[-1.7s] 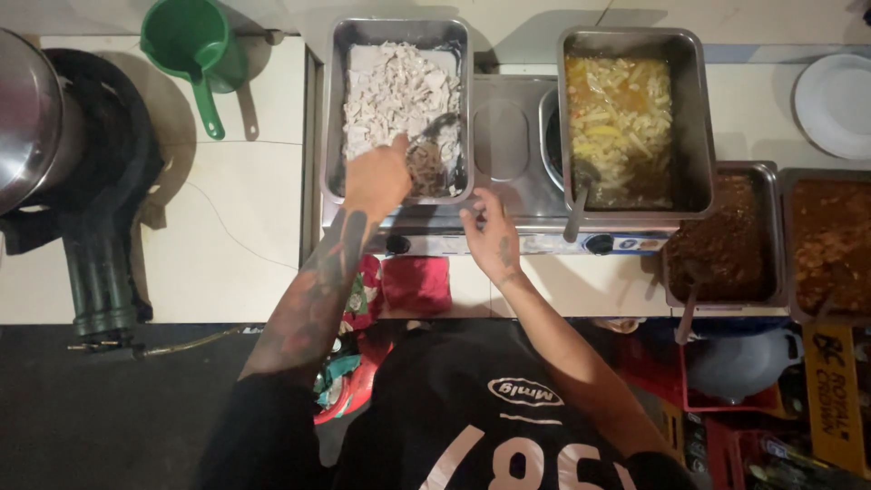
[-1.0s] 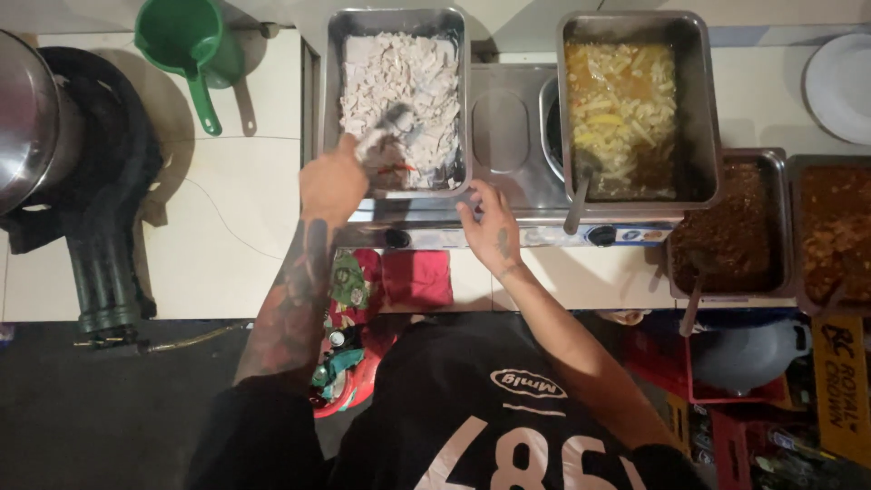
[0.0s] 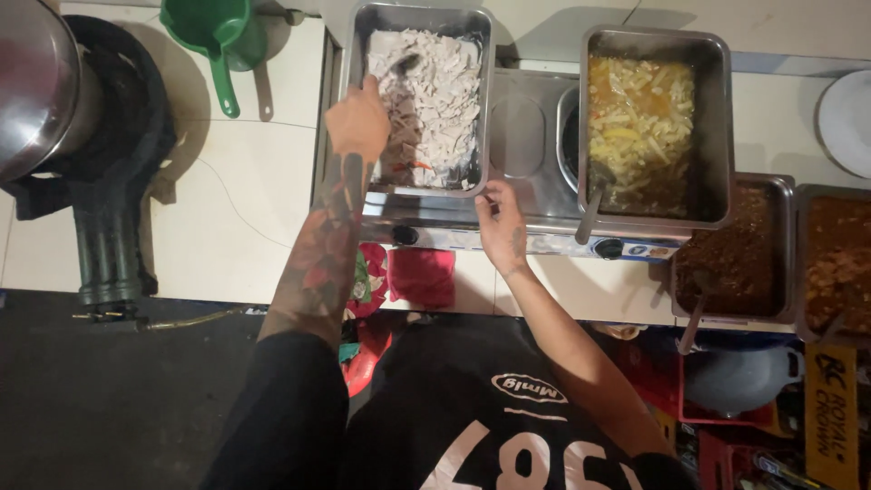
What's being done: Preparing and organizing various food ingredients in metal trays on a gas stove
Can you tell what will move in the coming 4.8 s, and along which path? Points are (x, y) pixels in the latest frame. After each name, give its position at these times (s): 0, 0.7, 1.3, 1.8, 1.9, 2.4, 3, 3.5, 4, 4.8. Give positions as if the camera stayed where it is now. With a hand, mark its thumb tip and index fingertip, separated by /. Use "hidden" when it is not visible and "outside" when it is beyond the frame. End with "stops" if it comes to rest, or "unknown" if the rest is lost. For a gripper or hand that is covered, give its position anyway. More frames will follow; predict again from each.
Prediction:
metal serving spoon: (392, 72) (363, 139) (367, 178) (369, 168) (366, 143) (377, 142) (370, 174) (374, 167) (396, 177) (398, 123)
left hand: (372, 102)/(370, 86) (353, 177)/(345, 172) (348, 210)/(345, 210) (355, 191)/(355, 191) (352, 179)/(351, 181) (364, 175)/(360, 177) (354, 194)/(354, 197) (362, 188)/(358, 189) (389, 206)/(386, 208) (360, 148)/(375, 142)

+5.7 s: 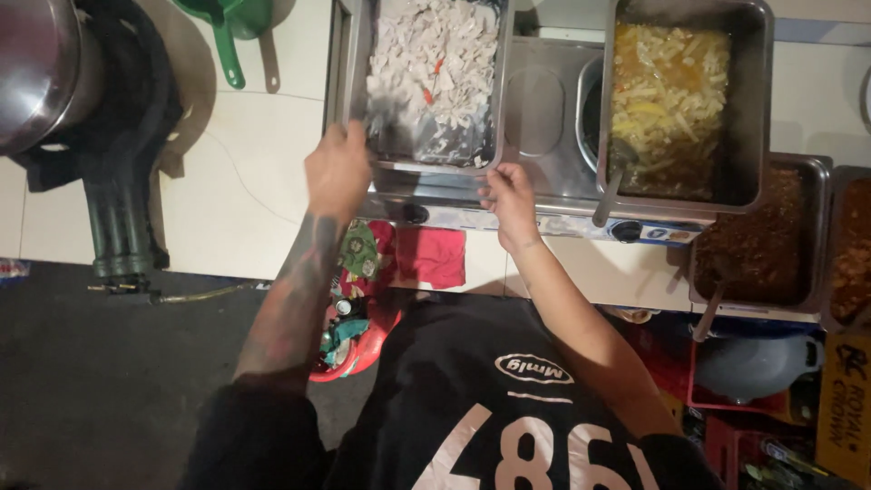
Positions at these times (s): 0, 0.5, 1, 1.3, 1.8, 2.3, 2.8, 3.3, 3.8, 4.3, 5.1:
metal serving spoon: (373, 120) (407, 83) (414, 32) (413, 5) (462, 32) (463, 51) (474, 105) (452, 127) (417, 92) (411, 7) (434, 16)
left hand: (361, 144)/(357, 138) (385, 121)/(386, 97) (389, 74)/(388, 58) (424, 33)/(406, 30) (444, 71)/(447, 44) (435, 93)/(443, 74) (452, 129)/(465, 118) (420, 145)/(436, 135) (398, 109)/(395, 108) (393, 10)/(381, 63) (401, 60)/(412, 36)

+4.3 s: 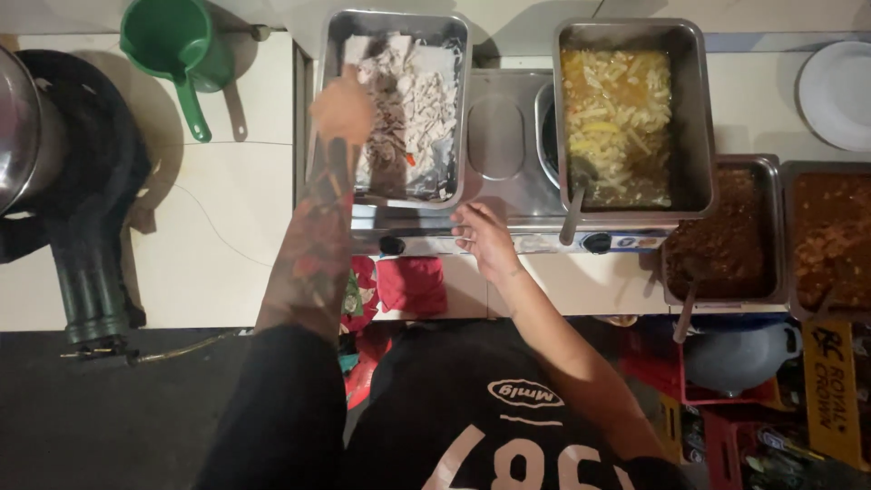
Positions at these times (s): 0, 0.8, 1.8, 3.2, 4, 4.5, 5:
metal serving spoon: (366, 57) (389, 63) (427, 68) (397, 112) (374, 121) (360, 137) (423, 100)
left hand: (349, 61)/(343, 109) (362, 106)/(370, 82) (408, 101)/(407, 92) (381, 150)/(376, 136) (356, 166)/(356, 143) (339, 182)/(337, 161) (402, 135)/(404, 119)
right hand: (461, 208)/(461, 211) (471, 212)/(473, 211) (481, 207)/(488, 205) (458, 204)/(469, 201) (462, 209)/(472, 204) (462, 211)/(471, 205) (466, 215)/(476, 209)

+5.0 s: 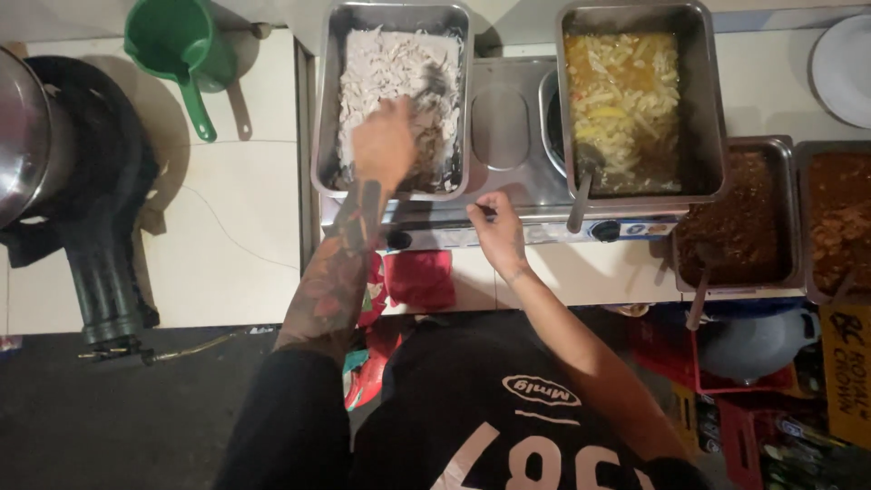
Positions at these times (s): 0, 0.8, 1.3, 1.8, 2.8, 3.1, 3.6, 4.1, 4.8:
metal serving spoon: (422, 93) (410, 122) (343, 97) (356, 122) (349, 164) (360, 159) (397, 143) (409, 86) (416, 88)
left hand: (401, 129)/(403, 113) (387, 150)/(387, 125) (334, 131)/(333, 130) (333, 181)/(324, 167) (337, 197)/(327, 189) (336, 201)/(328, 193) (377, 172)/(374, 168) (392, 115)/(386, 114) (394, 118)/(390, 111)
right hand: (470, 207)/(479, 201) (471, 202)/(480, 196) (464, 203)/(471, 188) (466, 212)/(470, 188) (455, 207)/(460, 194) (452, 201)/(454, 194) (453, 194)/(452, 192) (466, 195)/(468, 195) (466, 195)/(466, 196)

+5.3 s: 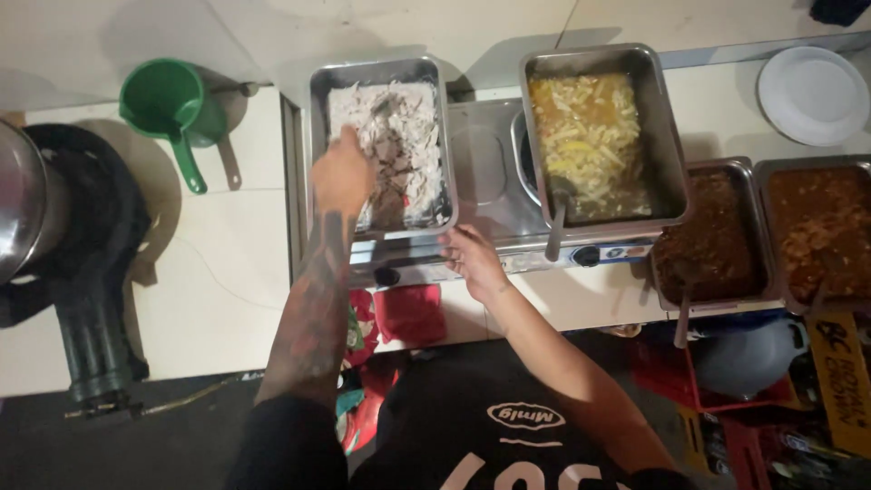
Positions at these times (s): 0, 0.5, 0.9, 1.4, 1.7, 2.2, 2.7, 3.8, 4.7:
metal serving spoon: (370, 118) (358, 130) (393, 107) (361, 146) (363, 133) (358, 145) (357, 144) (384, 126) (351, 150)
left hand: (359, 156)/(353, 146) (349, 166)/(347, 158) (381, 144)/(380, 123) (358, 186)/(349, 161) (348, 163)/(343, 145) (345, 181)/(343, 169) (338, 178)/(336, 159) (368, 155)/(365, 139) (339, 188)/(339, 176)

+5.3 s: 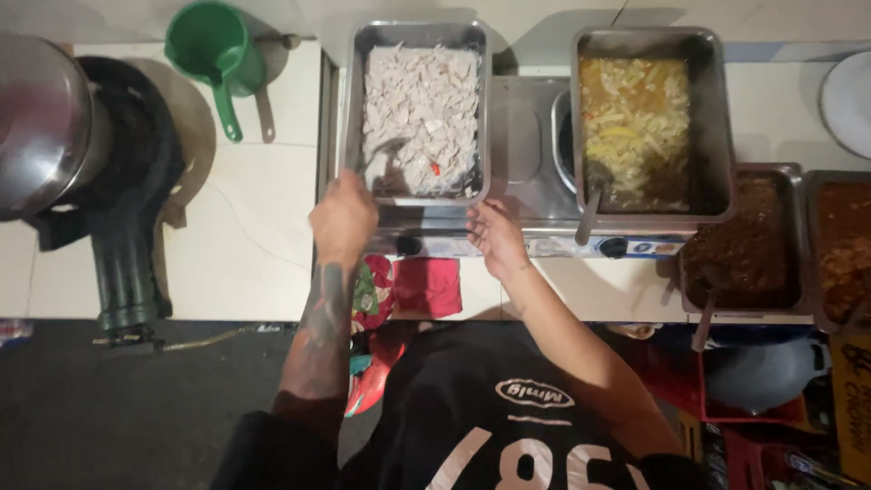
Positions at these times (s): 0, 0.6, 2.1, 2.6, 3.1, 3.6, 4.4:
metal serving spoon: (372, 158) (360, 185) stops
red and green patterned cloth: (372, 290) (344, 278) (357, 276) (448, 256) (426, 220) (410, 221) (408, 239)
pink folded cloth: (426, 286) (426, 286) (451, 280) (440, 294) stops
left hand: (364, 198)/(359, 195) (391, 261)/(380, 264) (368, 286)/(365, 291) (443, 275)/(435, 262) (408, 238)/(400, 229) (407, 249)/(395, 236) (367, 295)/(367, 286)
right hand: (478, 203)/(481, 205) (478, 208)/(479, 209) (456, 290)/(466, 262) (448, 239)/(443, 255) (423, 199)/(414, 206) (412, 185)/(411, 203) (411, 212)/(413, 217)

